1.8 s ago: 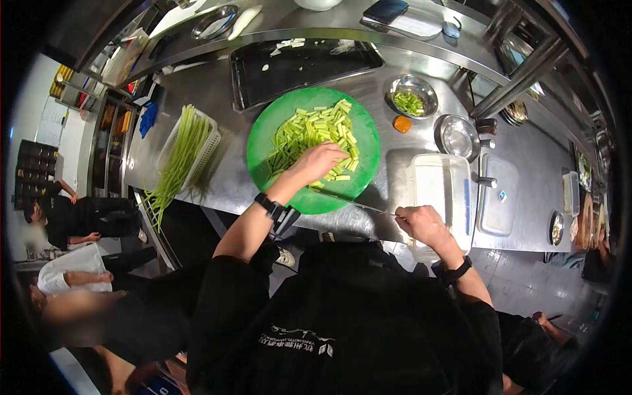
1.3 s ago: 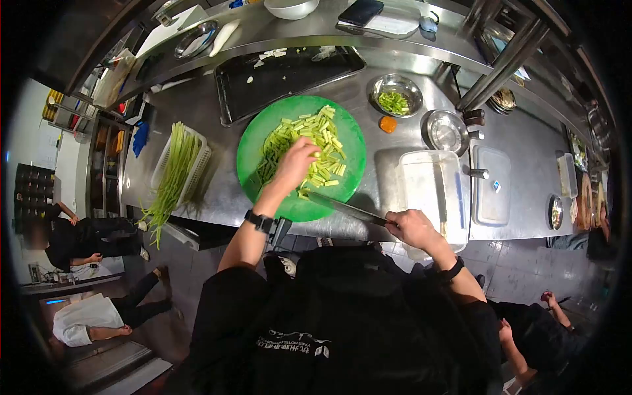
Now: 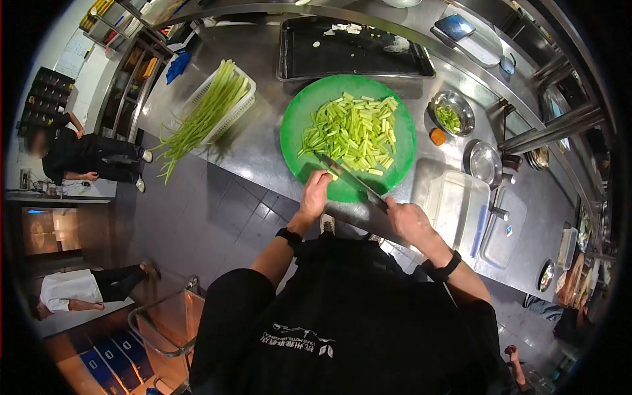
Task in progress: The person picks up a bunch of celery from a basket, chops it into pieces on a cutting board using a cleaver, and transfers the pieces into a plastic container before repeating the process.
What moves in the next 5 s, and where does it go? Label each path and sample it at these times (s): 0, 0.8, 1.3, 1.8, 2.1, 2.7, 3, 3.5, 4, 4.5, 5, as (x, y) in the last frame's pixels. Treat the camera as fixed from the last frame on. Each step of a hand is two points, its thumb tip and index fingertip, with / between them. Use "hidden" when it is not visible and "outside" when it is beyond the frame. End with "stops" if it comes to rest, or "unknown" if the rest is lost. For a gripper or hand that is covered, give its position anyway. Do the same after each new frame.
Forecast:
steel cleaver with wooden handle: (354, 181) (352, 183) (351, 185) (370, 186) (362, 199) (406, 141) (408, 148) (419, 163) (393, 163) (329, 167) (337, 146)
left hand: (327, 182)/(331, 178) (327, 185)/(331, 180) (329, 183)/(331, 180) (309, 146)/(306, 143) (339, 176)/(339, 171) (364, 145)/(372, 127) (345, 132)/(347, 121) (375, 135)/(385, 128) (348, 134)/(354, 115) (258, 130)/(250, 126) (318, 160)/(316, 151)
right hand: (395, 212)/(393, 203) (397, 215)/(395, 207) (388, 216)/(390, 208) (420, 218)/(409, 204) (409, 228)/(397, 214) (421, 184)/(420, 170) (424, 190)/(423, 177) (425, 204)/(427, 190) (403, 208)/(405, 194) (365, 202)/(359, 188) (362, 183)/(362, 171)

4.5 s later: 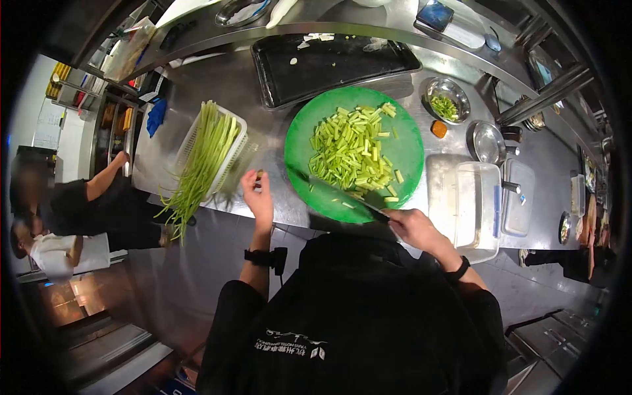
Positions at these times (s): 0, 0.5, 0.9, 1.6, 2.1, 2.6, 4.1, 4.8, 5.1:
steel cleaver with wooden handle: (350, 198) (351, 173) (351, 187) (349, 191) (391, 174) (420, 171) (347, 191) (371, 182) (421, 159)
left hand: (264, 174)/(254, 170) (332, 189)/(329, 180) (326, 187)/(327, 183) (325, 189)/(326, 185) (333, 174)/(333, 168) (376, 153)/(370, 149) (321, 192)/(323, 189) (324, 182)/(324, 176) (339, 145)/(336, 134)
right hand: (393, 224)/(384, 212) (384, 205)/(381, 192) (390, 218)/(387, 207) (386, 219)/(386, 208) (418, 213)/(420, 202) (438, 211)/(441, 206) (378, 220)/(380, 210) (399, 217)/(402, 207) (439, 197)/(440, 191)

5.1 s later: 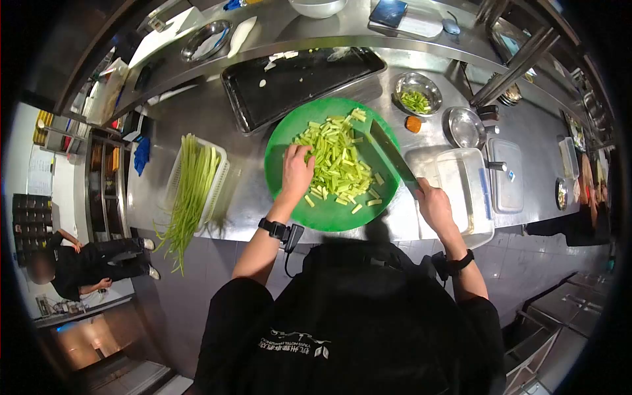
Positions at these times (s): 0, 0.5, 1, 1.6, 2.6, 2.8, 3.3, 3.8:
steel cleaver with wooden handle: (395, 158) (381, 164) (403, 156) (405, 157) (343, 191) (338, 216) (333, 199) (325, 206)
left hand: (313, 159)/(309, 149) (347, 146)/(347, 139) (360, 127)/(370, 105) (340, 155)/(344, 145) (293, 209)/(289, 201) (291, 206)/(289, 199) (302, 205)/(304, 200) (305, 202)/(306, 198)
right hand: (419, 191)/(420, 185) (404, 196)/(405, 188) (418, 192)/(421, 186) (419, 191)/(424, 190) (384, 216)/(385, 209) (380, 231)/(378, 222) (371, 224)/(368, 213) (364, 229)/(361, 221)

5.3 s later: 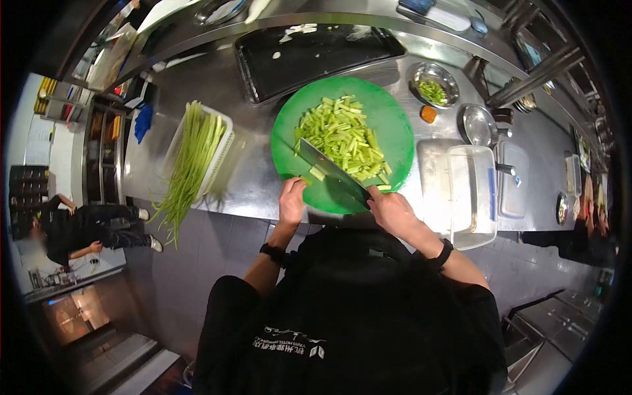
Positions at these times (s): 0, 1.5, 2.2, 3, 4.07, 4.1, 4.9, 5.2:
steel cleaver with wooden handle: (337, 173) (414, 160) (415, 157) (409, 152) (340, 182) (343, 181) (381, 162) (342, 180)
left hand: (301, 187)/(303, 182) (371, 148)/(375, 143) (391, 165)/(393, 161) (318, 174)/(319, 164) (312, 185)/(313, 181) (313, 184)/(314, 180) (323, 183)/(327, 177) (305, 188)/(307, 182)
right hand: (371, 204)/(371, 192) (430, 198)/(434, 191) (429, 197)/(435, 192) (428, 192)/(431, 186) (377, 207)/(376, 195) (380, 206)/(379, 193) (414, 197)/(417, 189) (381, 206)/(380, 194)

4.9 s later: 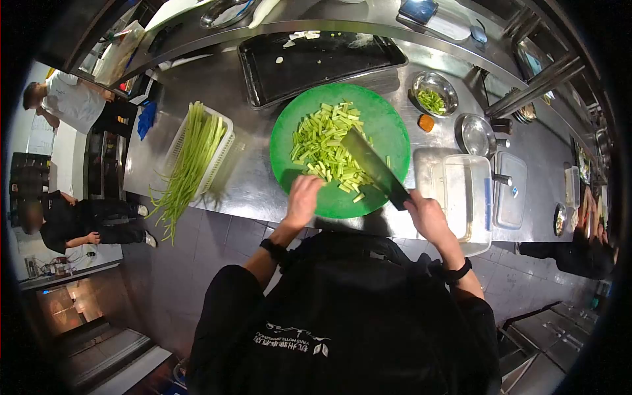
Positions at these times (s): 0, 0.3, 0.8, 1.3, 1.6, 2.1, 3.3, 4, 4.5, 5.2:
steel cleaver with wooden handle: (375, 168) (335, 185) (317, 190) (317, 191) (346, 179) (401, 172) (402, 162) (387, 152) (387, 139) (329, 184)
left hand: (318, 187)/(322, 182) (300, 192)/(303, 185) (298, 192)/(300, 188) (299, 196)/(301, 193) (307, 179)/(307, 176) (342, 142)/(344, 136) (308, 170)/(302, 158) (345, 147)/(339, 134) (333, 157)/(329, 148) (301, 194)/(301, 188)
right hand: (407, 204)/(410, 196) (373, 211)/(373, 200) (358, 211)/(358, 205) (355, 212)/(354, 203) (381, 208)/(382, 199) (420, 212)/(425, 211) (413, 195)/(416, 191) (402, 180)/(399, 170) (415, 170)/(416, 166) (368, 211)/(366, 200)

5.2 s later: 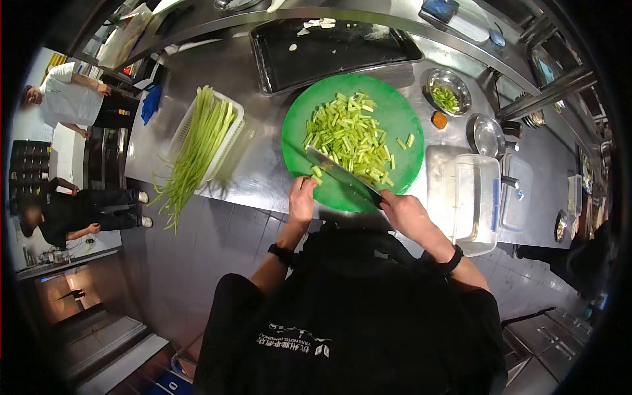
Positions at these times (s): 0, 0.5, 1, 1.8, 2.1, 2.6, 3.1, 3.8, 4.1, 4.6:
steel cleaver with wooden handle: (346, 177) (338, 183) (350, 180) (374, 176) (391, 186) (429, 163) (419, 184) (378, 170) (393, 159) (412, 164)
left hand: (314, 185)/(314, 179) (316, 182)/(317, 178) (315, 171)/(315, 168) (303, 151)/(302, 145) (367, 176)/(369, 168) (343, 187)/(316, 149) (374, 199)/(356, 152) (376, 168)/(366, 137) (371, 163)/(365, 138) (385, 149)/(386, 138)
right hand: (384, 206)/(383, 195) (376, 212)/(375, 203) (385, 209)/(384, 196) (425, 200)/(410, 186) (426, 207)/(413, 195) (443, 201)/(441, 186) (424, 219)/(428, 208) (372, 198)/(381, 187) (394, 196)/(401, 183) (421, 204)/(423, 192)

